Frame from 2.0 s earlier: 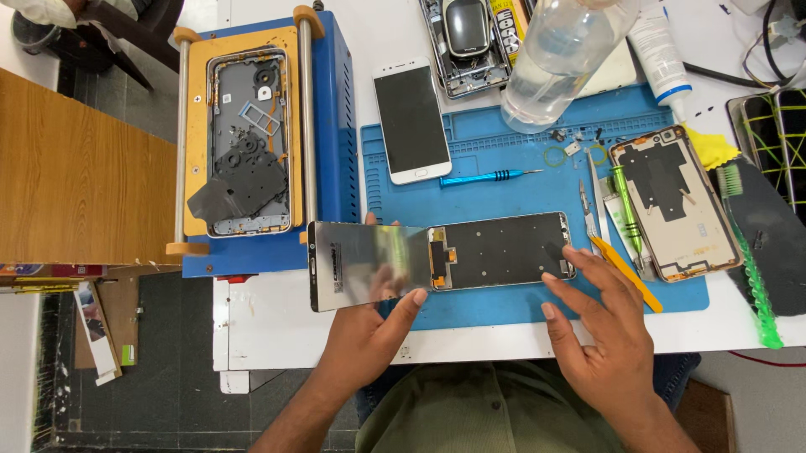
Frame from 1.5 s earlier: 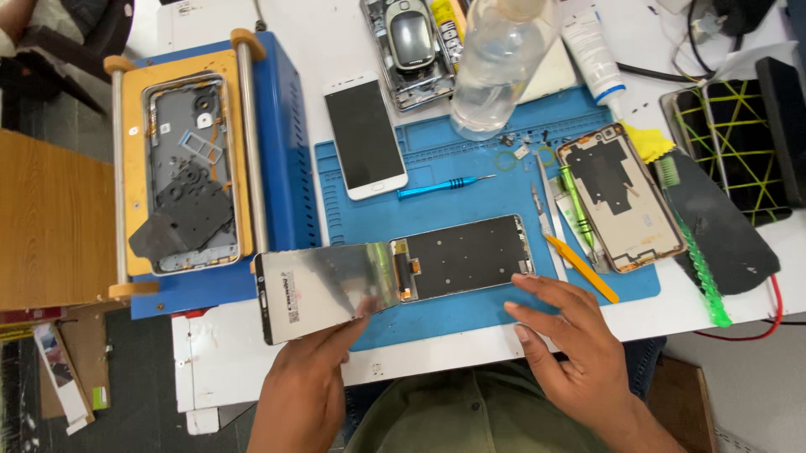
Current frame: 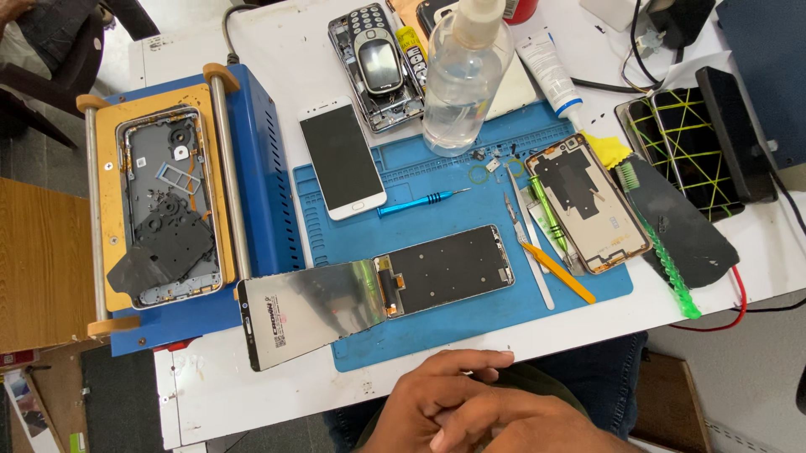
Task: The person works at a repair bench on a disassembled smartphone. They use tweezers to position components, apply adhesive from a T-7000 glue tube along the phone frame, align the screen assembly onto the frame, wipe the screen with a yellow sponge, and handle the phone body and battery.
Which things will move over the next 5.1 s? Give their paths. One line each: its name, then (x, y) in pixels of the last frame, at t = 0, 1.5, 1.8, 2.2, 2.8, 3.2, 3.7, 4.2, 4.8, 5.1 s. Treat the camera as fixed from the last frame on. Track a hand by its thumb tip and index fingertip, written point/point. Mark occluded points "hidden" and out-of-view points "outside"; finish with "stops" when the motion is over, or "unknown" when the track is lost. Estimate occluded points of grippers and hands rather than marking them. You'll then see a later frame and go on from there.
blue and white T-7000 glue tube: (550, 76) (555, 316) (555, 331) (549, 341) (571, 379) (585, 369) (573, 367) (646, 319) (489, 303) (486, 304)
left hand: (491, 420)/(499, 401) (483, 347)/(470, 323) (480, 350)/(471, 330) (477, 352)/(469, 336) (487, 375)/(467, 372) (495, 391)/(480, 363) (496, 395)/(486, 360) outside/(469, 439) outside/(507, 450) outside/(517, 449)
right hand: outside (576, 328)/(555, 283) (634, 305)/(559, 307) (632, 322)/(563, 312) (650, 375)/(580, 352) (673, 363)/(594, 333) (645, 358)/(581, 341) (713, 316)/(662, 307) (533, 291)/(511, 284) (528, 289)/(511, 285)

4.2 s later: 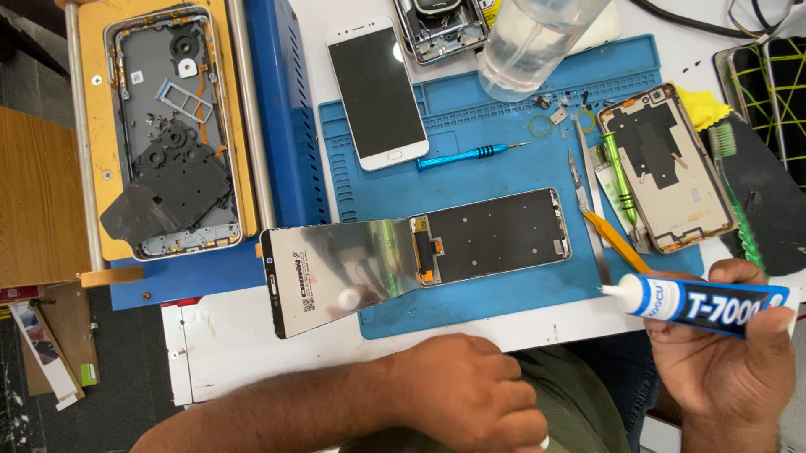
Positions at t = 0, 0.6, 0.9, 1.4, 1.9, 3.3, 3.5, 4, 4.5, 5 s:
blue and white T-7000 glue tube: (705, 306) (547, 281) (543, 281) (539, 283) (541, 268) (584, 241) (571, 242) (572, 242) (583, 239) (598, 237)
left hand: (519, 436)/(495, 414) (529, 444)/(526, 423) (539, 445)/(536, 423) (540, 451)/(535, 424) outside/(535, 432) (521, 450)/(533, 435) outside/(533, 437) (517, 452)/(524, 430) outside/(534, 437) outside/(526, 439)
right hand: (780, 307)/(714, 291) (585, 267)/(552, 256) (577, 264)/(552, 257) (567, 272)/(546, 262) (560, 253)/(541, 251) (607, 220)/(578, 223) (590, 221)/(563, 226) (588, 221)/(564, 228) (593, 218)/(572, 225) (610, 216)/(592, 224)

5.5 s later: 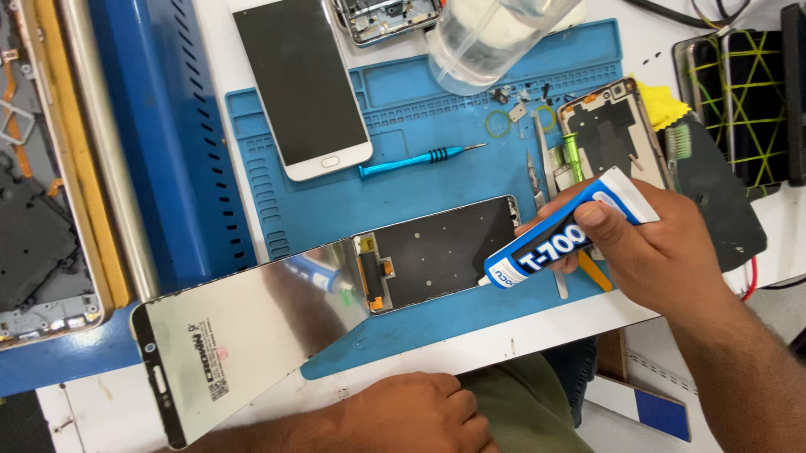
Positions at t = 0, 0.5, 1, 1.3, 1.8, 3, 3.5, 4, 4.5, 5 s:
blue and white T-7000 glue tube: (563, 234) (581, 231) (602, 229) (611, 228) (622, 227) (634, 275) (636, 264) (632, 242) (628, 220) (628, 210)
left hand: outside/(477, 443) (471, 449)/(475, 441) (470, 449)/(471, 439) (467, 449)/(469, 441) outside/(459, 445) outside/(463, 443) outside/(462, 445) outside/(469, 446) outside/(474, 443) outside/(475, 443)
right hand: (583, 207)/(556, 215) (599, 206)/(572, 214) (619, 207)/(593, 210) (625, 208)/(601, 212) (634, 212)/(612, 212) (664, 278)/(641, 251) (664, 261)/(643, 238) (662, 239)/(645, 214) (653, 213)/(640, 189) (656, 199)/(642, 178)

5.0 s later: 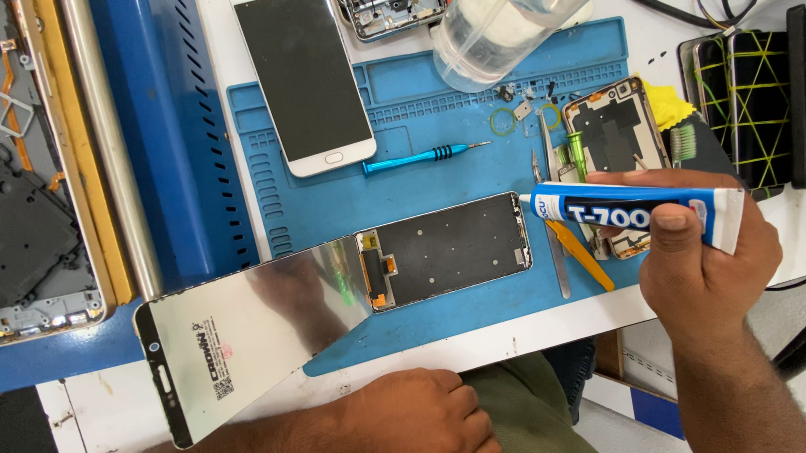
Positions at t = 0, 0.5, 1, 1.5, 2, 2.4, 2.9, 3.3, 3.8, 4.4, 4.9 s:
blue and white T-7000 glue tube: (631, 210) (617, 240) (583, 254) (472, 286) (465, 284) (464, 284) (468, 285) (468, 282) (482, 278) (500, 270) (524, 268)
left hand: outside/(474, 440) (473, 452)/(469, 438) (468, 446)/(475, 431) (464, 438)/(475, 418) (468, 439)/(480, 419) (468, 436)/(478, 417) (469, 442)/(476, 420) (469, 444)/(476, 421) (472, 445)/(483, 421) (477, 439)/(480, 419) (472, 440)/(474, 418)
right hand: (660, 200)/(646, 178) (620, 256)/(635, 218) (587, 276)/(601, 229) (481, 315)/(486, 271) (472, 313)/(474, 271) (471, 312)/(474, 273) (474, 314)/(477, 272) (475, 311)/(476, 270) (492, 304)/(490, 263) (509, 293)/(511, 257) (531, 289)/(540, 252)

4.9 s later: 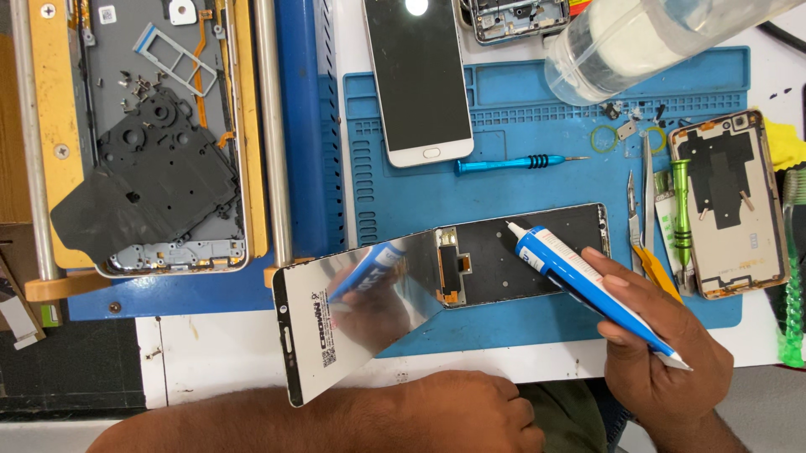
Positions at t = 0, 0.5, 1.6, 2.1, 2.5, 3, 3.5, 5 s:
blue and white T-7000 glue tube: (594, 291) (575, 288) (579, 289) (601, 286) (612, 289) (605, 289) (613, 288) (641, 290)
left hand: outside/(509, 434) outside/(505, 437) outside/(506, 437) outside/(501, 436) outside/(501, 437) outside/(508, 438) (489, 452)/(497, 439) (475, 449)/(482, 437)
right hand: (601, 314)/(614, 277) (581, 310)/(596, 273) (583, 312)/(595, 274) (603, 310)/(620, 272) (616, 310)/(629, 275) (610, 310)/(625, 276) (620, 312)/(635, 277) (649, 313)/(667, 284)

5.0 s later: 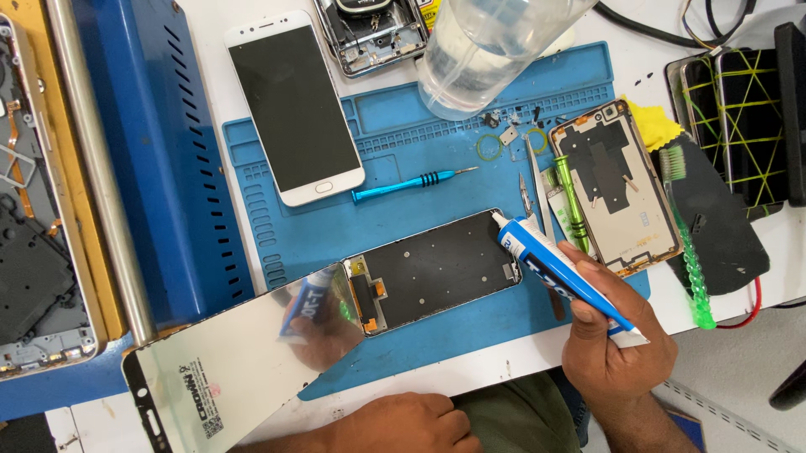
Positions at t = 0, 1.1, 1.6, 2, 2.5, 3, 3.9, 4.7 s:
phone screen assembly with silver backing: (244, 365) (244, 365) (244, 365) (244, 365) (244, 365) (244, 365) (244, 365) (266, 324)
blue and white T-7000 glue tube: (565, 278) (464, 294) (457, 297) (495, 293) (514, 289) (503, 291) (546, 285) (616, 285)
left hand: outside/(453, 446) outside/(481, 436) outside/(474, 437) outside/(475, 439) outside/(481, 436) outside/(477, 434) outside/(499, 445) (325, 388)/(293, 398)
right hand: (574, 299)/(588, 268) (475, 322)/(480, 273) (464, 322)/(466, 275) (505, 315)/(512, 272) (522, 311)/(528, 270) (507, 309)/(516, 269) (564, 318)/(565, 271) (648, 318)/(628, 286)

